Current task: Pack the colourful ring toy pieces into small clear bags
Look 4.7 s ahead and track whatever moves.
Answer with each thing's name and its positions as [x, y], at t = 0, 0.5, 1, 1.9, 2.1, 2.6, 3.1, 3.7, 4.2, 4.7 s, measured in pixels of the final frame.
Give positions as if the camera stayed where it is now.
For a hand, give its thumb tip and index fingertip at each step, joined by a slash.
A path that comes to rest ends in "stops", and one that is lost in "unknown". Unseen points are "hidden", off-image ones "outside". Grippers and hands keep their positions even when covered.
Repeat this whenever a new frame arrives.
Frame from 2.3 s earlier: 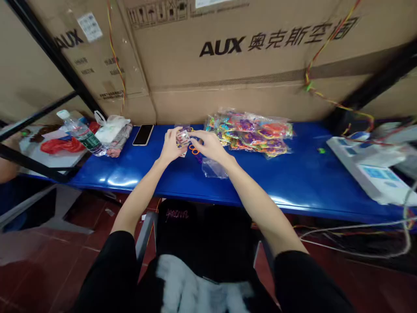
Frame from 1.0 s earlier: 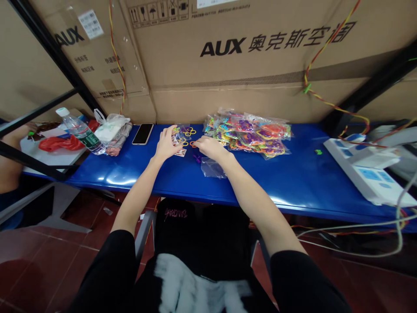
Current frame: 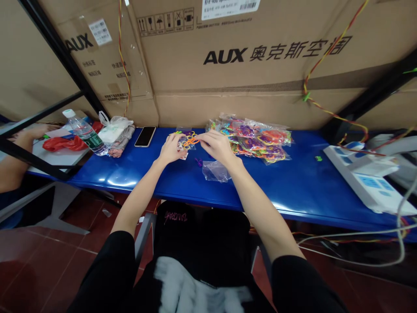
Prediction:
orange ring toy piece: [192, 141] [198, 145] [193, 144] [189, 149] [189, 148] [188, 147] [186, 147] [184, 146] stops
right hand: [201, 140]/[193, 141] [205, 142]/[200, 144] [198, 142]/[193, 145] [196, 145]/[190, 135] [195, 146]/[189, 135] [194, 142]/[194, 132] [194, 144]/[190, 144] [191, 147]/[185, 148] [191, 149]/[183, 141] [195, 147]/[185, 136]

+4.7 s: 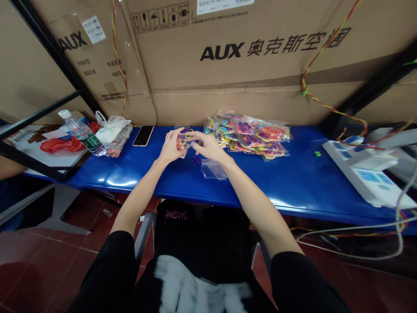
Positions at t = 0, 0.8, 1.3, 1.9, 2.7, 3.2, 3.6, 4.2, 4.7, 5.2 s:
small clear plastic bag: [183, 143] [184, 142] [169, 132] [163, 130] [175, 136] [180, 139] [182, 142] [182, 145] [183, 145] [180, 140]
orange ring toy piece: [180, 144] [180, 144] [166, 137] [161, 135] [171, 139] [177, 142] [180, 145] [179, 147] [181, 147] [177, 142]
purple ring toy piece: hidden hidden [185, 132] [185, 132] [190, 132] [197, 137] [193, 139] [187, 143] [183, 144] [180, 139]
left hand: [184, 148]/[184, 128] [183, 150]/[185, 129] [172, 139]/[164, 124] [170, 138]/[159, 125] [174, 145]/[171, 124] [177, 148]/[179, 127] [180, 150]/[182, 128] [180, 152]/[184, 130] [182, 152]/[186, 131] [181, 147]/[179, 127]
right hand: [193, 145]/[183, 135] [197, 137]/[191, 134] [188, 152]/[187, 154] [190, 143]/[188, 144] [193, 133]/[187, 129] [198, 133]/[198, 128] [194, 142]/[191, 138] [195, 143]/[189, 146] [192, 147]/[181, 148] [194, 144]/[184, 139]

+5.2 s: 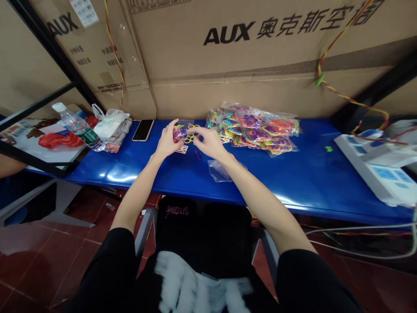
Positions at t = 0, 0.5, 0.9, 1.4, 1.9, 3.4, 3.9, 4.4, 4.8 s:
small clear plastic bag: [180, 134] [180, 135] [181, 135] [180, 134] [178, 134] [189, 142] stops
orange ring toy piece: [177, 136] [178, 137] [179, 137] [178, 137] [176, 135] [187, 146] stops
purple ring toy piece: [180, 133] [179, 134] [180, 135] [178, 134] [177, 134] [189, 143] stops
small purple toy peg: [212, 147] [212, 147] [212, 147] [212, 147] [208, 144] [193, 136] [190, 138] hidden hidden
left hand: [181, 142]/[179, 120] [181, 140]/[180, 119] [183, 140]/[182, 119] [181, 141]/[180, 120] [182, 142]/[177, 119] [187, 132]/[187, 122] stops
right hand: [195, 139]/[185, 133] [187, 141]/[183, 129] [188, 140]/[181, 137] [200, 132]/[194, 131] [211, 146]/[206, 142] [193, 135]/[191, 135] [191, 139]/[191, 135] stops

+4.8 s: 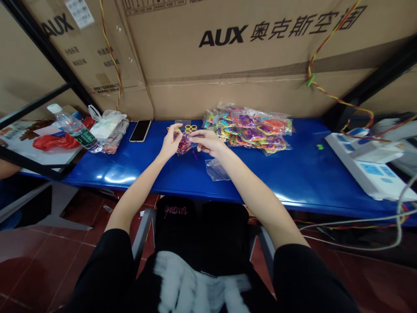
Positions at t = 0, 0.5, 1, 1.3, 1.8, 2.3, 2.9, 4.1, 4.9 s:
purple ring toy piece: [184, 144] [185, 144] [184, 145] [184, 145] [184, 145] [185, 145] [184, 147] [192, 145] [193, 146]
left hand: [183, 132]/[183, 126] [183, 132]/[182, 126] [181, 132]/[180, 126] [181, 132]/[180, 126] [181, 131]/[181, 127] [183, 134]/[182, 127] [183, 136]/[182, 128] [188, 141]/[186, 138] [189, 138]/[186, 138]
right hand: [188, 140]/[189, 137] [191, 137]/[191, 135] [188, 138]/[188, 137] [189, 139]/[187, 138] [187, 139]/[186, 137] [187, 139]/[189, 138] [188, 141]/[188, 141] [193, 132]/[189, 135] [190, 131]/[198, 143]

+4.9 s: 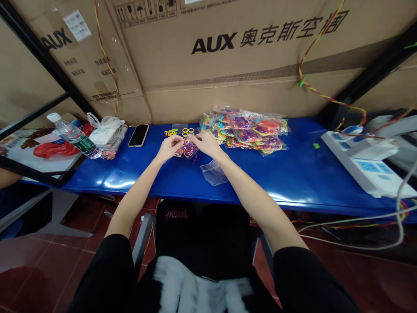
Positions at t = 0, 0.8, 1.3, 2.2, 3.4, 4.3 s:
small clear plastic bag: [189, 148] [188, 152] [186, 148] [185, 147] [189, 150] [213, 122]
purple ring toy piece: [190, 150] [189, 153] [187, 150] [186, 147] [190, 151] [212, 122]
right hand: [187, 135]/[196, 147] [188, 142]/[189, 144] [187, 140]/[191, 141] [190, 136]/[190, 134] [195, 139]/[190, 141] [216, 126]/[207, 119]

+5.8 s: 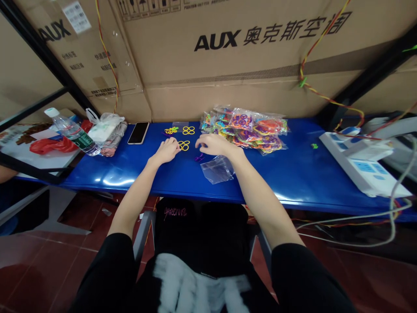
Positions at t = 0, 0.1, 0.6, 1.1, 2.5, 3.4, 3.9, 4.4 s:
small clear plastic bag: [217, 170] [217, 170] [217, 170] [217, 170] [190, 142] [190, 147] [185, 152] [184, 152]
left hand: [180, 149]/[179, 151] [179, 149]/[179, 151] [177, 147]/[177, 149] [177, 147]/[176, 149] [186, 138]/[186, 132] [188, 142]/[191, 136] [189, 142]/[190, 139] [186, 138]/[185, 141]
right hand: [203, 148]/[196, 149] [203, 153]/[196, 152] [203, 154]/[201, 156] [206, 148]/[201, 150] [194, 140]/[194, 138] [190, 141]/[187, 143] [186, 149]/[186, 150] [188, 149]/[185, 149]

